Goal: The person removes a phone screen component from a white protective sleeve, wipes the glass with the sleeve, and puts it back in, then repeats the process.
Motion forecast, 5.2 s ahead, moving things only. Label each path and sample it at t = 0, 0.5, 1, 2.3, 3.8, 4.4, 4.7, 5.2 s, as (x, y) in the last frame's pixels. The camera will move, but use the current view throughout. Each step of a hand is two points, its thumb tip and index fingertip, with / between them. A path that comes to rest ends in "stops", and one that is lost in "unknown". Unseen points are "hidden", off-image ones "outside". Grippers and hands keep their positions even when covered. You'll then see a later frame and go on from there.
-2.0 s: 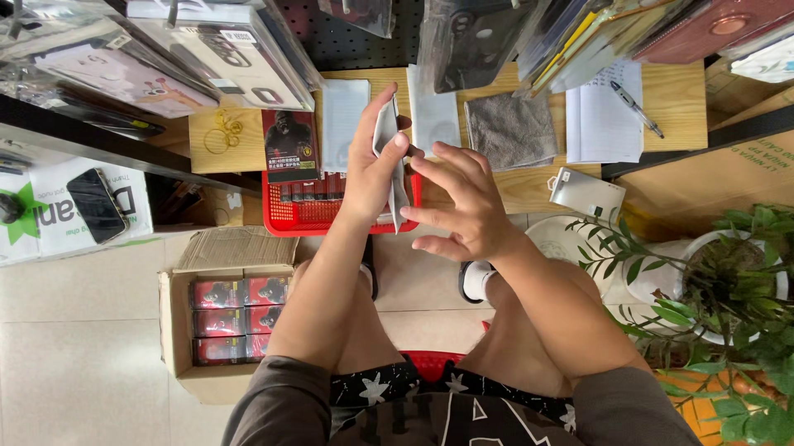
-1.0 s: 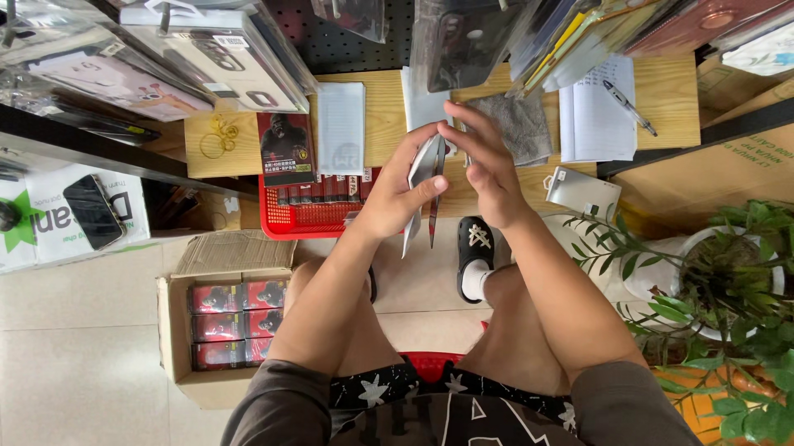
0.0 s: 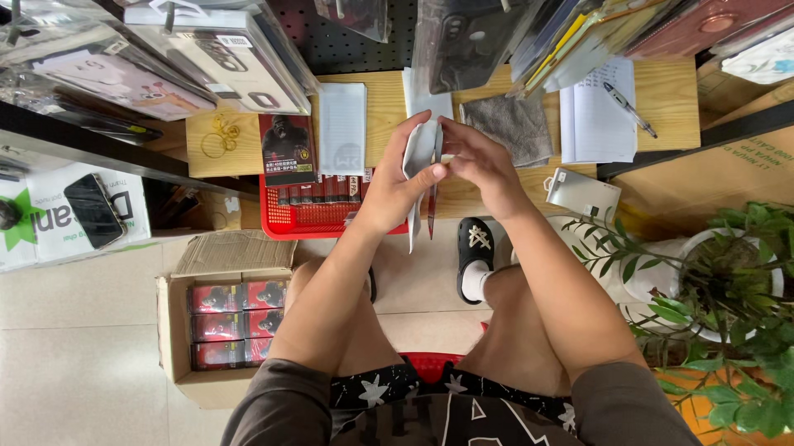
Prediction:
black glass screen protector: (434, 181) (432, 167) (450, 150) (485, 147) (522, 135) (515, 131) stops
white protective sleeve: (418, 173) (412, 173) (403, 154) (413, 160) (410, 147) (418, 150) (423, 153) (453, 160)
left hand: (443, 162)/(426, 109) (415, 142)/(410, 104) (393, 134)/(400, 124) (406, 138)/(408, 153) (419, 146)/(416, 147) (417, 151)/(424, 149) (422, 153)/(431, 151) (451, 166)/(461, 151)
right hand: (451, 160)/(440, 121) (430, 188)/(446, 116) (449, 166)/(455, 103) (528, 134)/(457, 129) (536, 147)/(579, 82) (530, 124)/(562, 92) (500, 133)/(567, 95) (491, 134)/(582, 98)

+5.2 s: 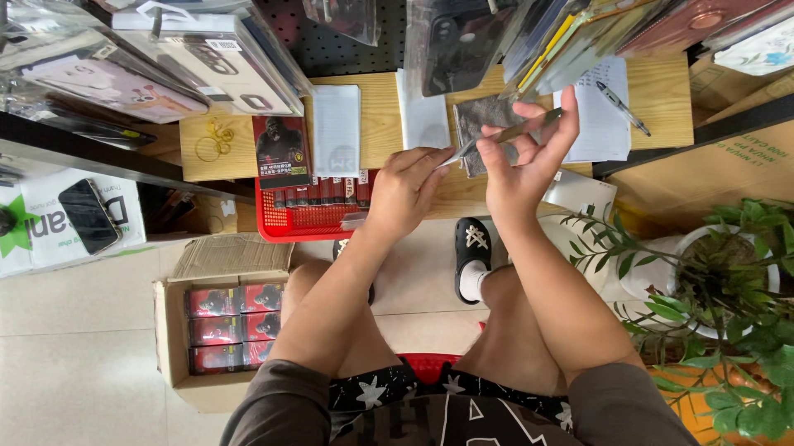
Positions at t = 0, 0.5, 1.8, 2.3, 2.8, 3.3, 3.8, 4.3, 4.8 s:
black glass screen protector: (502, 135) (480, 128) (512, 149) (473, 145) (500, 148) (494, 180) (492, 185) (490, 184) (486, 193)
white protective sleeve: (447, 161) (449, 178) (438, 214) (441, 201) (439, 208) (420, 179) (428, 172) stops
left hand: (445, 167)/(454, 152) (436, 159)/(453, 155) (443, 175)/(453, 180) (441, 162)/(444, 169) (444, 169)/(446, 176) (418, 163)/(421, 160) (420, 165)/(421, 160) (422, 169)/(424, 163) (422, 170)/(426, 165)
right hand: (484, 135)/(573, 98) (510, 134)/(518, 91) (578, 106)/(522, 92) (496, 132)/(452, 114) (553, 110)/(514, 93) (491, 137)/(464, 127) (487, 135)/(454, 125) (485, 136)/(454, 125) (470, 144)/(443, 131)

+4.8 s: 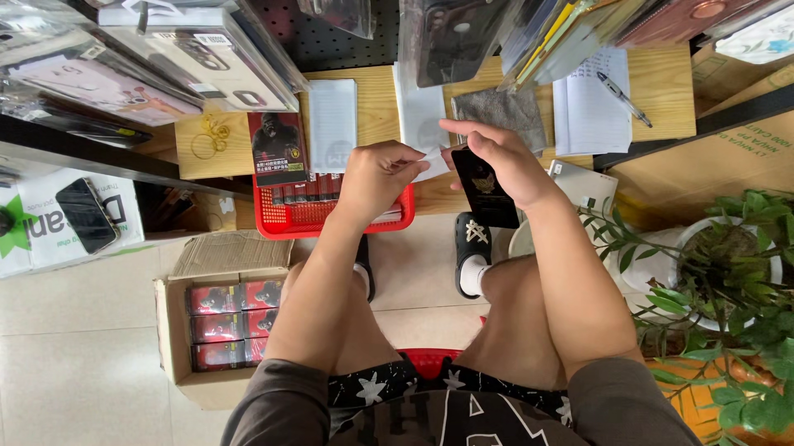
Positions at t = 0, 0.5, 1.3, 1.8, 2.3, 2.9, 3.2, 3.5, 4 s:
black glass screen protector: (485, 187) (489, 185) (492, 182) (495, 179) (493, 180) (493, 181) (501, 168) (531, 145) (516, 155)
white protective sleeve: (432, 166) (429, 169) (423, 171) (429, 173) (420, 182) (424, 182) (418, 195) (421, 205) (418, 219)
left hand: (419, 164)/(424, 160) (418, 165)/(422, 158) (418, 161)/(418, 154) (420, 167)/(421, 156) (418, 171)/(416, 165) (436, 178)/(436, 157) (434, 160)/(404, 177) (441, 179)/(439, 183) (448, 195)/(412, 192)
right hand: (467, 137)/(441, 124) (472, 134)/(445, 119) (487, 121)/(452, 114) (502, 118)/(457, 108) (496, 122)/(458, 105) (510, 115)/(455, 110) (544, 100)/(488, 91) (620, 90)/(559, 75) (581, 84)/(517, 90)

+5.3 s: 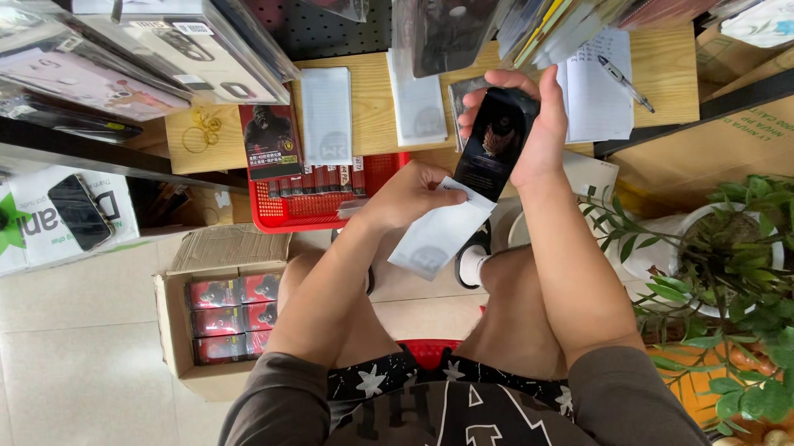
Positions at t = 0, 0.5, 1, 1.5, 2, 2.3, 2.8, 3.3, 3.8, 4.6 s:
black glass screen protector: (496, 146) (468, 139) (434, 129) hidden hidden hidden hidden hidden hidden hidden
white protective sleeve: (442, 229) (443, 211) (430, 197) (420, 182) (422, 177) (416, 175) (423, 172) (422, 168) (410, 134) (424, 128)
left hand: (467, 196)/(459, 207) (454, 171)/(457, 171) (434, 155)/(437, 150) (420, 141)/(424, 140) (404, 135)/(407, 134) (410, 133)/(411, 129) (434, 156)/(429, 133) (429, 156)/(426, 133) (387, 124)/(379, 116) (389, 117)/(395, 115)
right hand: (550, 67)/(489, 80) (509, 87)/(458, 97) (453, 122)/(429, 103) (425, 159)/(424, 127) (436, 148)/(432, 128) (436, 151)/(428, 136) (434, 150)/(429, 143) (443, 137)/(441, 133) (432, 153)/(433, 152) (455, 123)/(453, 119)

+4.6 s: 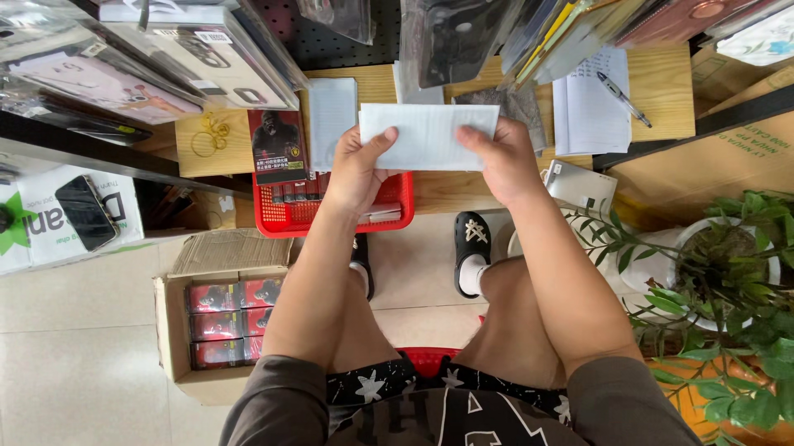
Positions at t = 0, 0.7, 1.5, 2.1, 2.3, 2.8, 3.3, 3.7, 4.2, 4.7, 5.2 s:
white protective sleeve: (428, 138) (426, 147) (436, 134) (427, 129) (425, 126) (418, 120) (435, 136) (430, 132) (422, 133) (411, 137) (429, 112)
left hand: (394, 125)/(400, 124) (400, 129)/(406, 126) (425, 145)/(396, 131) (402, 130)/(394, 128) (398, 129)/(390, 127) (375, 118)/(383, 109) (423, 144)/(400, 137) (403, 135)/(399, 128) (394, 133)/(397, 131) (372, 133)/(384, 120) (356, 122)/(363, 115)
right hand: (458, 133)/(456, 129) (449, 149)/(443, 128) (442, 139)/(465, 130) (453, 128)/(462, 129) (451, 123)/(456, 123) (457, 129)/(454, 111) (436, 143)/(471, 135) (448, 132)/(465, 130) (456, 128)/(456, 122) (453, 149)/(449, 142) (447, 136)/(447, 134)

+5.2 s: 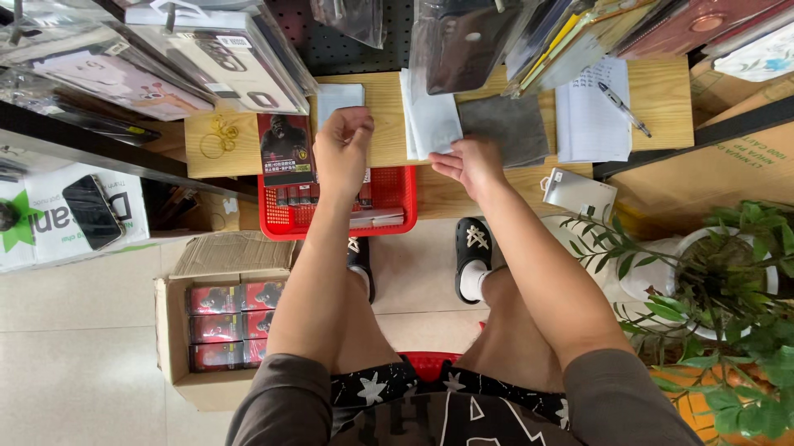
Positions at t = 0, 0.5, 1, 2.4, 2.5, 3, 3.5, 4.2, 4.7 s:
white protective sleeve: (339, 100) (339, 100) (339, 100) (339, 100) (339, 100) (339, 100) (325, 119) (321, 109) (338, 119)
stack of white sleeves: (339, 100) (339, 100) (339, 100) (339, 100) (339, 100) (339, 100) (333, 113) (355, 125) (369, 121)
left hand: (364, 126)/(371, 119) (367, 127)/(371, 113) (406, 157)/(416, 139) (347, 151)/(326, 127) (357, 146)/(330, 123) (346, 143)/(305, 118) (369, 149)/(346, 120) (330, 135)/(323, 106) (337, 141)/(341, 119)
right hand: (452, 142)/(451, 140) (449, 148)/(450, 145) (413, 205)/(401, 181) (406, 233)/(397, 210) (400, 230)/(392, 208) (386, 223)/(381, 207) (381, 219)/(375, 202) (387, 216)/(383, 200) (370, 208)/(362, 177)

